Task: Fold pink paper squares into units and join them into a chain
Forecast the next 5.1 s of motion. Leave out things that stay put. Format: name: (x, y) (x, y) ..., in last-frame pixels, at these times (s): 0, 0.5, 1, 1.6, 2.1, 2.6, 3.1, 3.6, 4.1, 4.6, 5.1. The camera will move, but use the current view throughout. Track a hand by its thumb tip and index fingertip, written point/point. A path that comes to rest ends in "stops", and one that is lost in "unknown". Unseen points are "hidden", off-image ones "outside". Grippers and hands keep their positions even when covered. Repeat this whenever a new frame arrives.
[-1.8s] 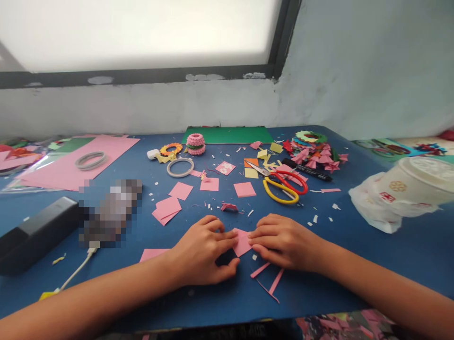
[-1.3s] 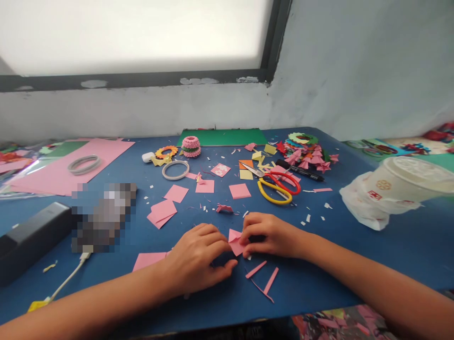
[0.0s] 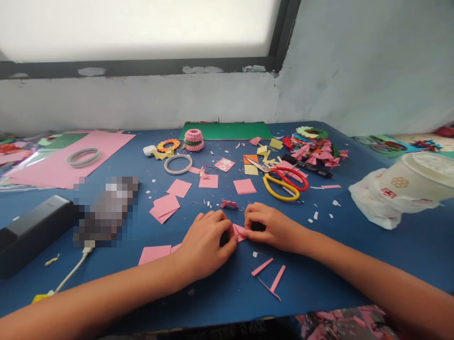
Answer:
left hand: (236, 235)/(230, 241) (237, 237)/(231, 243) (235, 237)/(231, 238) (232, 257)/(243, 246) (231, 263)/(243, 248) (235, 265)/(243, 246) (232, 249)/(231, 252) (235, 240)/(231, 245) (234, 238)/(232, 235) (232, 240)/(239, 242) (237, 254)/(228, 252)
right hand: (243, 233)/(250, 235) (242, 233)/(244, 233) (239, 232)/(246, 232) (252, 238)/(245, 238) (256, 242)/(247, 242) (257, 246)/(246, 244) (250, 241)/(244, 236) (246, 238)/(245, 238) (240, 232)/(246, 235) (245, 232)/(243, 231) (251, 248)/(243, 240)

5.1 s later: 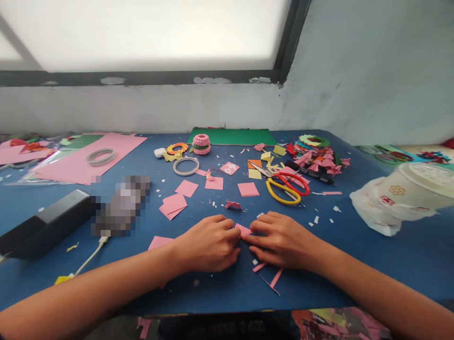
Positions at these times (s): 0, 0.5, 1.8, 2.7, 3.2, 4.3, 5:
pink paper square (folded unit): (243, 231) (240, 230) (241, 233) (238, 228) (240, 223) (238, 239) (238, 240)
left hand: (240, 249)/(231, 248) (233, 248)/(241, 243) (236, 252)/(242, 244) (238, 234)/(236, 228) (236, 224)/(236, 224) (228, 235)/(230, 239) (220, 241)/(231, 242)
right hand: (253, 246)/(245, 238) (253, 236)/(245, 237) (247, 235)/(246, 236) (242, 231)/(246, 232) (241, 223)/(242, 226) (249, 237)/(247, 240) (255, 245)/(247, 243)

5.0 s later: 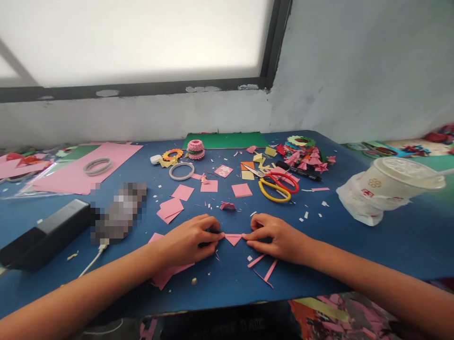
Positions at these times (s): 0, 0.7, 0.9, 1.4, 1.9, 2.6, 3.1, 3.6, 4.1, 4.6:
pink paper square (folded unit): (233, 239) (233, 241) (233, 237) (229, 231) (233, 242) (237, 242) (231, 226) (230, 227) (231, 231) (233, 226)
left hand: (216, 241)/(226, 242) (234, 244)/(228, 239) (232, 241)/(229, 239) (230, 233)/(225, 235) (235, 247)/(232, 247) (241, 245)/(239, 242) (233, 223)/(229, 233) (228, 225)/(234, 231) (232, 228)/(233, 235) (233, 222)/(231, 228)
right hand: (249, 243)/(242, 242) (234, 242)/(238, 241) (235, 239)/(237, 240) (231, 232)/(233, 233) (236, 246)/(238, 244) (229, 239)/(245, 236) (233, 230)/(230, 238) (230, 231)/(234, 242) (231, 232)/(234, 245) (235, 224)/(241, 235)

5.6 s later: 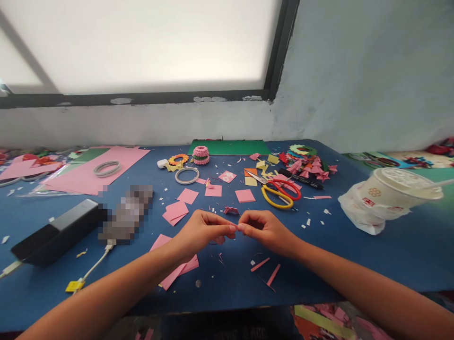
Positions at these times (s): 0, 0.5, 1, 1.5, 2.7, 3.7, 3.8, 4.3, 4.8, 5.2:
pink paper square (folded unit): (237, 228) (242, 212) (253, 211) stops
pink paper square: (171, 277) (171, 277) (181, 253) (183, 251) (178, 231) (240, 229) (242, 234) (240, 241) stops
left hand: (237, 229)/(238, 234) (187, 253)/(194, 224) (191, 236)/(196, 238) (185, 263)/(203, 251) (193, 222)/(195, 223) (230, 221)/(231, 221) (231, 225)/(232, 228) (229, 230)/(231, 232) (227, 235)/(229, 235) (227, 236)/(234, 239)
right hand: (236, 228)/(241, 233) (243, 211)/(251, 219) (252, 200)/(263, 214) (251, 202)/(263, 216) (249, 207)/(257, 219) (237, 217)/(239, 226) (237, 222)/(238, 228) (241, 237)/(241, 239) (245, 227)/(244, 232) (250, 241)/(243, 244)

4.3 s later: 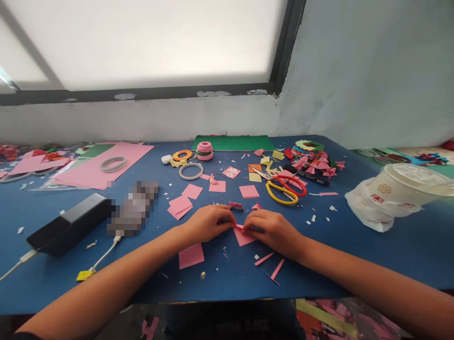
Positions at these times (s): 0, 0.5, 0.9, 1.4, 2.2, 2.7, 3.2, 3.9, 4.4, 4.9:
left hand: (233, 224)/(235, 227) (231, 229)/(233, 229) (231, 230)/(238, 233) (230, 230)/(237, 234) (229, 229)/(235, 232) (229, 231)/(233, 234) (227, 234)/(235, 233) (231, 238)/(236, 238) (233, 243)/(238, 244) (223, 240)/(236, 239)
right hand: (245, 231)/(245, 233) (249, 222)/(248, 227) (254, 235)/(247, 238) (254, 240)/(247, 242) (254, 241)/(248, 242) (254, 240)/(248, 242) (254, 239)/(248, 243) (254, 241)/(247, 242) (253, 239)/(246, 241) (265, 233)/(259, 230)

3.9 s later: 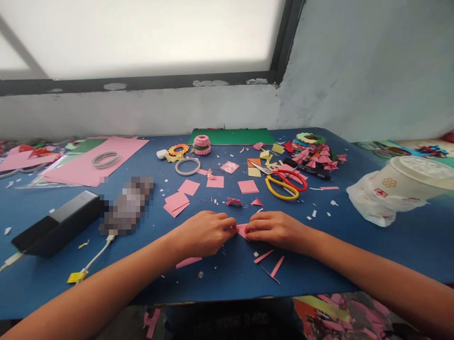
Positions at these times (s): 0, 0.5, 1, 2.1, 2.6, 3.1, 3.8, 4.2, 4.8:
pink paper square: (243, 230) (242, 231) (245, 231) (234, 186) (211, 171) (201, 172) (203, 174) stops
scissors with yellow and red handles: (280, 179) (280, 179) (280, 179) (274, 175) (251, 181) (246, 213) (246, 219) stops
left hand: (229, 236)/(234, 235) (231, 241)/(237, 241) (220, 239)/(234, 236) (243, 192)/(235, 202) (220, 179)/(225, 186) (211, 176)/(211, 191) (214, 181)/(215, 194) (214, 182)/(214, 196) (211, 179)/(215, 195)
right hand: (253, 238)/(246, 240) (252, 236)/(245, 238) (264, 231)/(258, 227) (275, 182)/(279, 178) (243, 198)/(242, 189) (254, 236)/(243, 224) (238, 240)/(242, 228) (235, 224)/(245, 230) (235, 232)/(247, 231)

